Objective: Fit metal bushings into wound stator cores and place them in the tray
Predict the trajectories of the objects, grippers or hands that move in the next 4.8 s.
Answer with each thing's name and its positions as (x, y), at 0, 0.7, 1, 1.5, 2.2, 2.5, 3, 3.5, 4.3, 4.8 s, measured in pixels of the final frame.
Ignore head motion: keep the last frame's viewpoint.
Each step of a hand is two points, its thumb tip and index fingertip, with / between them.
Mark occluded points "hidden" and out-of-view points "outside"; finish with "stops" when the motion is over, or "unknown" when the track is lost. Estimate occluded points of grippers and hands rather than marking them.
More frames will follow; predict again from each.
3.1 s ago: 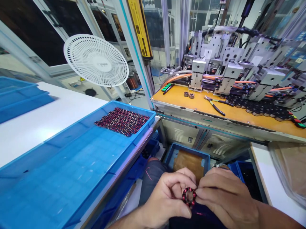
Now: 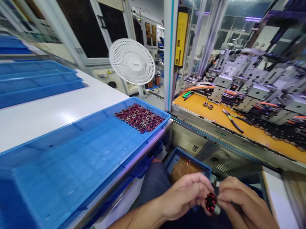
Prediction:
red-wound stator core: (212, 204) (216, 197) (218, 205) (221, 204) (208, 187) (211, 189) (216, 186) (218, 193) (214, 200) (214, 195)
left hand: (199, 191)/(209, 191) (214, 215)/(196, 200) (220, 224)/(215, 182) (217, 208)/(225, 193) (210, 202)/(206, 188) (206, 188)/(207, 181) (218, 205)/(220, 180) (219, 203)/(225, 190) (211, 206)/(224, 203) (211, 207)/(224, 207)
right hand: (221, 199)/(219, 204) (231, 203)/(226, 206) (232, 207)/(228, 212) (233, 211)/(229, 213) (216, 197)/(211, 197) (213, 199)/(205, 191) (220, 196)/(221, 192) (224, 200)/(223, 202) (237, 211)/(223, 197) (224, 206)/(227, 224)

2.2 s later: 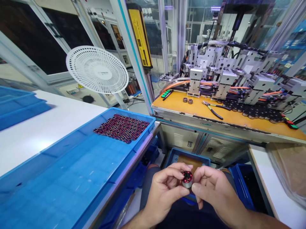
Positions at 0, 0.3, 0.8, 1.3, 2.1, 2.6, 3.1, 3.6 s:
red-wound stator core: (187, 179) (189, 180) (196, 176) (197, 182) (193, 189) (194, 184) (182, 172) (174, 166)
green-handled cutting pliers: (212, 110) (212, 110) (212, 110) (212, 110) (212, 110) (212, 110) (212, 108) (214, 173)
left hand: (188, 193)/(183, 180) (183, 181)/(184, 174) (199, 192)/(196, 170) (199, 190)/(202, 177) (193, 195)/(201, 190) (192, 197)/(202, 193) (182, 181)/(187, 179) (174, 174)/(178, 170)
right hand: (192, 187)/(193, 187) (190, 189)/(186, 183) (201, 184)/(201, 179) (203, 186)/(201, 188) (213, 193)/(202, 184) (204, 192)/(208, 207) (208, 111)/(214, 109) (216, 184)/(210, 163)

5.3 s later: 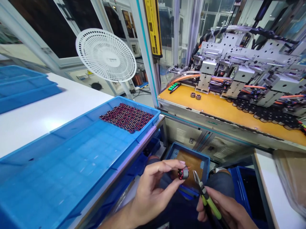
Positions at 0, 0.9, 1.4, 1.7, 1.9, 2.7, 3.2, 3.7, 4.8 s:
red-wound stator core: (183, 173) (181, 175) (182, 175) (181, 175) (181, 175) (172, 166) (104, 161) (134, 132) hidden
green-handled cutting pliers: (206, 196) (200, 193) (201, 193) (201, 194) (202, 193) (221, 109) (220, 106) stops
left hand: (178, 182)/(170, 171) (178, 184)/(172, 169) (179, 185)/(173, 169) (179, 184)/(174, 168) (179, 184)/(174, 168) (168, 166)/(174, 156) (110, 163)/(112, 156) (136, 135)/(136, 131) (192, 90)/(189, 87)
right hand: (203, 188)/(195, 214) outside/(195, 185) outside/(195, 185) (209, 227)/(193, 187) (204, 213)/(193, 183) (219, 109)/(222, 106) unknown

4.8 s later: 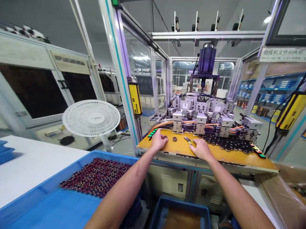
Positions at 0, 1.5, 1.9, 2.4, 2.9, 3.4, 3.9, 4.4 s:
copper-wound stator core with loose leads: (164, 137) outside outside outside outside outside outside outside
left hand: (167, 134)/(164, 132) outside/(148, 216) outside/(152, 215) outside outside outside outside outside
right hand: (190, 145)/(192, 143) outside outside outside outside outside outside outside

